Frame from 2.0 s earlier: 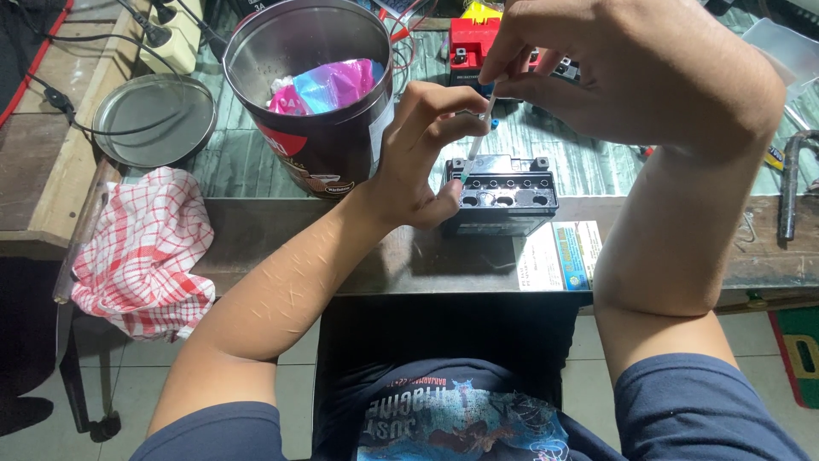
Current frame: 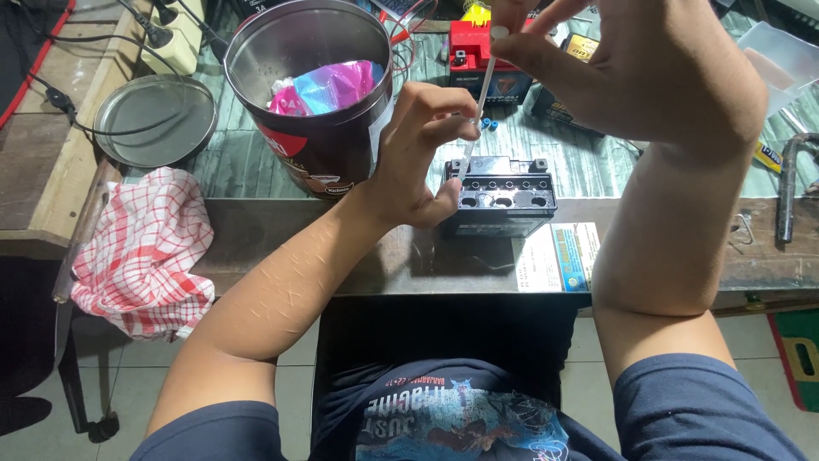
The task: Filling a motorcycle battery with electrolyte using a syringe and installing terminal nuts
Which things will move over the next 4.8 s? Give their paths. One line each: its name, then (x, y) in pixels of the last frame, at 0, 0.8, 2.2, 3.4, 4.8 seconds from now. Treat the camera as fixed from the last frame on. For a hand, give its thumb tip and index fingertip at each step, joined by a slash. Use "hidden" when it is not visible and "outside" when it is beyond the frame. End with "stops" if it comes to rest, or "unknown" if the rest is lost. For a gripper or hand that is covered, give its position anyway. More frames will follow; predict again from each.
thin clear syringe with green needle hub: (477, 118) (501, 115) (471, 58) (450, 57) (538, 141)
left hand: (458, 174)/(474, 130) (484, 155)/(490, 142) (500, 196)/(503, 187) (493, 181)/(498, 175) (458, 164)/(462, 168)
right hand: (495, 45)/(516, 18) (574, 30)/(484, 77) outside/(516, 1) outside/(483, 49) (530, 117)/(554, 81)

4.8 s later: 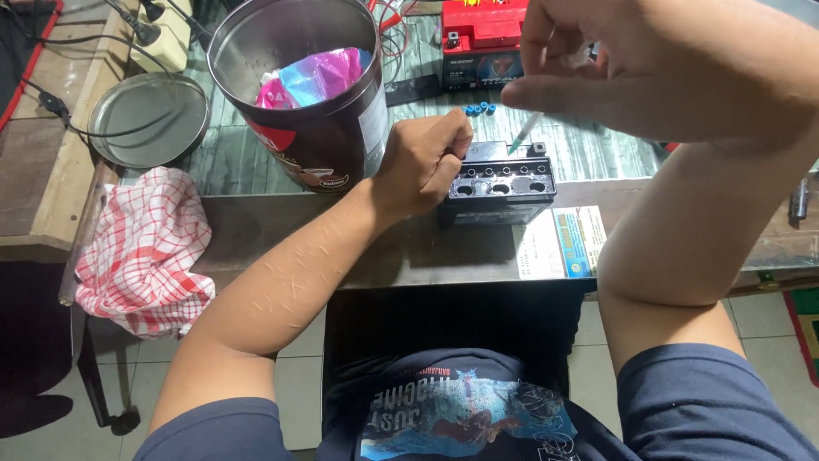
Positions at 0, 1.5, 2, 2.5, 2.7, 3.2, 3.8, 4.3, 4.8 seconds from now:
thin clear syringe with green needle hub: (530, 124) (503, 130) (502, 133) (499, 132) (498, 133) (500, 133) (502, 131) stops
left hand: (451, 152)/(455, 156) (484, 174)/(503, 119) (471, 170)/(503, 115) (467, 169)/(501, 117) (472, 169)/(503, 116) (474, 168)/(506, 115) (474, 165)/(506, 111) (478, 164)/(505, 111) (481, 170)/(509, 116)
right hand: (521, 100)/(545, 60) (501, 103)/(520, 94) (523, 97)/(524, 90) (501, 110)/(528, 93) (509, 104)/(525, 83) (524, 80)/(535, 69) (537, 74)/(549, 58) (540, 68)/(551, 50) (531, 60)/(558, 33)

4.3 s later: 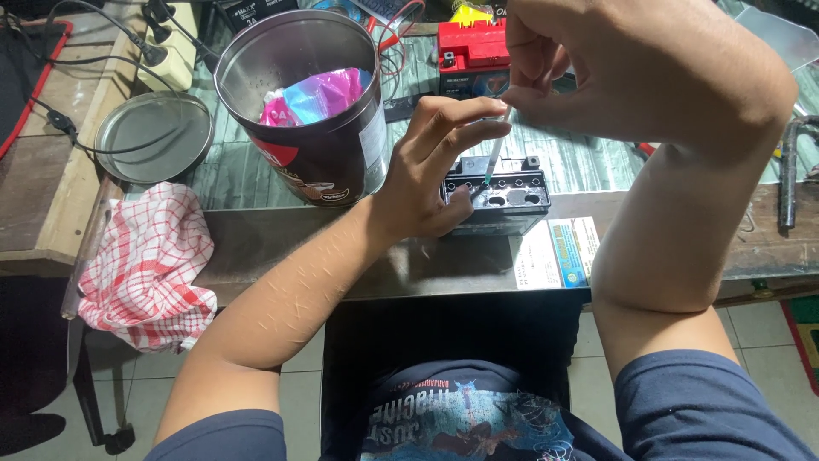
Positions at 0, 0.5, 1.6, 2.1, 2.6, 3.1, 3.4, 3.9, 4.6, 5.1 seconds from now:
thin clear syringe with green needle hub: (498, 143) (501, 142) (502, 132) (504, 130) (504, 127) (496, 133) (484, 118) (516, 36) (471, 38) (425, 46)
left hand: (476, 177)/(501, 127) (479, 183)/(505, 131) (478, 183)/(502, 133) (480, 185)/(501, 135) (476, 184)/(497, 132) (495, 162)/(502, 140) (492, 145)/(498, 133) (494, 71)/(506, 36) (442, 67)/(442, 38) outside
right hand: (533, 87)/(543, 70) (525, 79)/(549, 55) (532, 50)/(561, 35) (542, 34)/(568, 29) (532, 43)/(553, 29) (496, 76)/(525, 49) (511, 75)/(535, 26) outside outside/(489, 4) outside/(449, 25)

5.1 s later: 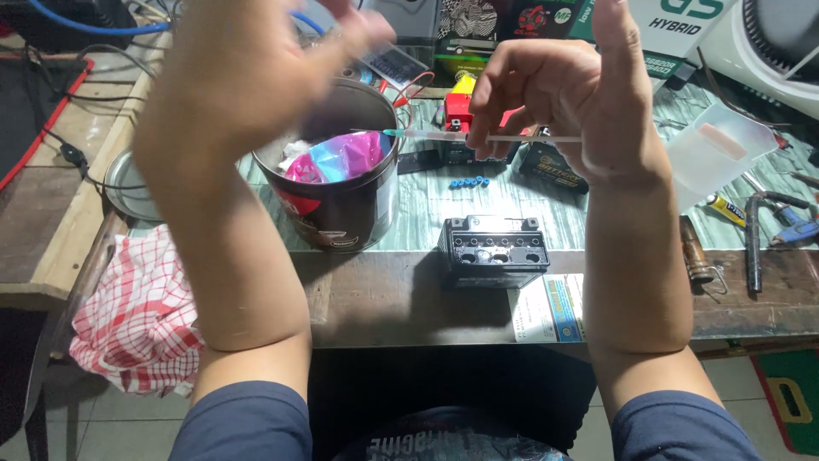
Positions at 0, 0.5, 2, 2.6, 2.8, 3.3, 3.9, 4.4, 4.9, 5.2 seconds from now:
thin clear syringe with green needle hub: (467, 136) (452, 133) (680, 83) (617, 123) (614, 135) (576, 154) (544, 163) (535, 159) stops
black motorcycle battery with open cell holes: (494, 254) (494, 254) (494, 254) (502, 220) (492, 221) stops
left hand: (384, 29)/(342, 36) outside/(216, 17) (566, 185)/(545, 152) (502, 244)/(520, 163) (490, 152)/(499, 144) (481, 125)/(498, 119) (534, 136)/(540, 145) (550, 147)/(553, 146) (550, 138)/(557, 143) (552, 141)/(564, 142)
right hand: (615, 10)/(483, 116) (547, 14)/(471, 118) (748, 25)/outside (646, 97)/(662, 76) (663, 109)/(677, 78) (611, 136)/(618, 106) (571, 132)/(555, 130) (578, 132)/(585, 117) (564, 145)/(570, 136) (559, 151)/(572, 138)

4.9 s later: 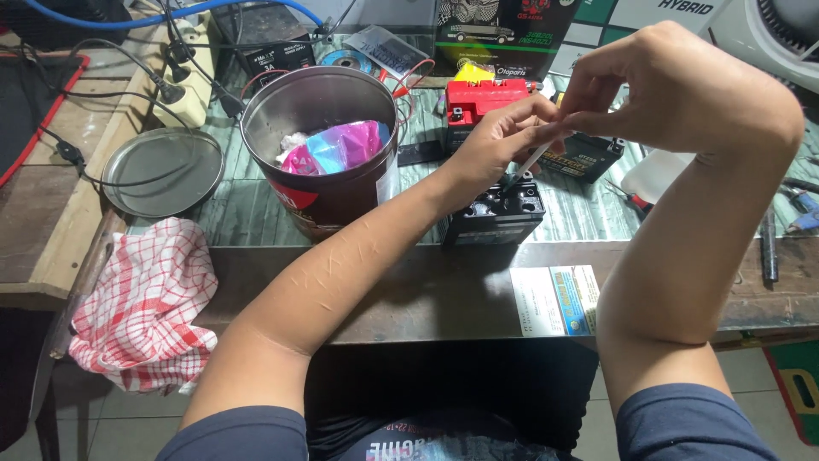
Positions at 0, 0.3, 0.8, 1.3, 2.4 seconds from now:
thin clear syringe with green needle hub: (537, 154) (538, 156) (540, 154) (544, 153) (563, 143)
left hand: (553, 127)/(561, 132) (556, 130)/(568, 131) (550, 131)/(568, 134) (557, 135)/(566, 146) (557, 143)/(567, 148)
right hand: (568, 134)/(575, 124) (563, 140)/(577, 126) (575, 125)/(580, 118) (589, 116)/(593, 106) (615, 86)/(636, 83)

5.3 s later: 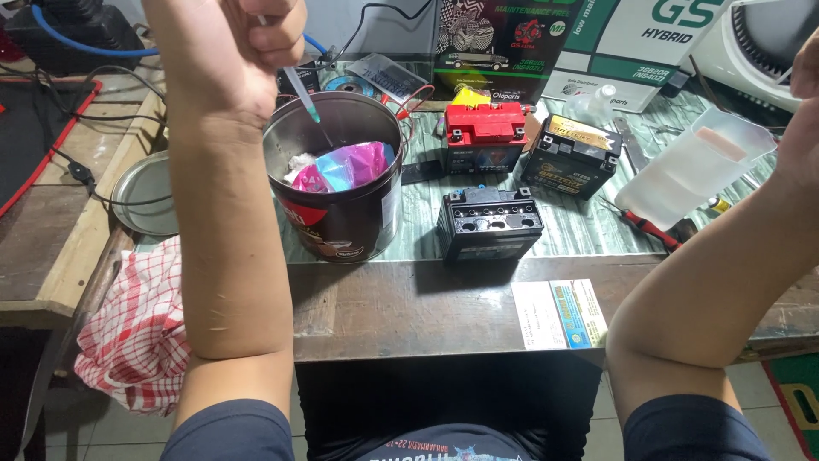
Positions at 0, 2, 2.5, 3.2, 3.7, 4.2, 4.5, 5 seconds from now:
thin clear syringe with green needle hub: (296, 82) hidden hidden (297, 69) (492, 104) (655, 133) (649, 141) (607, 154)

